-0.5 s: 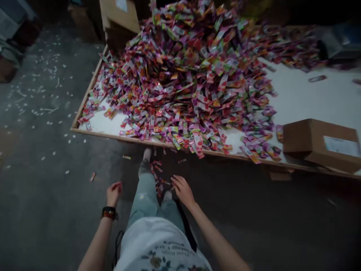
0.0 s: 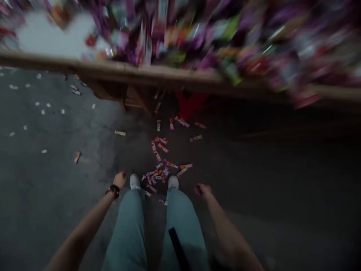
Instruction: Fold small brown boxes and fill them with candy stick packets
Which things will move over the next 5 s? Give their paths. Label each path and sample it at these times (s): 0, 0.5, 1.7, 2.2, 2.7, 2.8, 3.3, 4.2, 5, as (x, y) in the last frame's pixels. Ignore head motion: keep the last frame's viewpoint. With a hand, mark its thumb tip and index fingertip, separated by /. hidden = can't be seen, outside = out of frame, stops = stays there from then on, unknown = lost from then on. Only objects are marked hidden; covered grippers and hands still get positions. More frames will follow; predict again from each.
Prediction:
handful of orange and purple candy packets: hidden hidden (156, 168) (156, 168) (158, 161) (157, 162) (163, 180) (156, 148) (130, 141)
handful of pink candy packets: (160, 145) (160, 145) (160, 145) (160, 145) (160, 145) (160, 145) (160, 145) (163, 154) (196, 142)
left hand: (127, 178)/(128, 178) (149, 192)/(153, 180) unknown

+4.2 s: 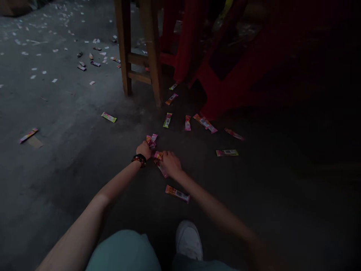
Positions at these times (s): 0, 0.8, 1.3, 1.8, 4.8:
handful of orange and purple candy packets: (152, 141) (110, 115) (117, 116) (129, 106) hidden
handful of pink candy packets: (160, 160) (222, 153) (213, 134) (205, 117) hidden
left hand: (153, 147)/(147, 145) (107, 122)/(105, 117) (112, 117)/(113, 114) (130, 111)/(128, 111) (79, 96)/(87, 96)
right hand: (160, 156)/(163, 153) (236, 154)/(227, 149) unknown

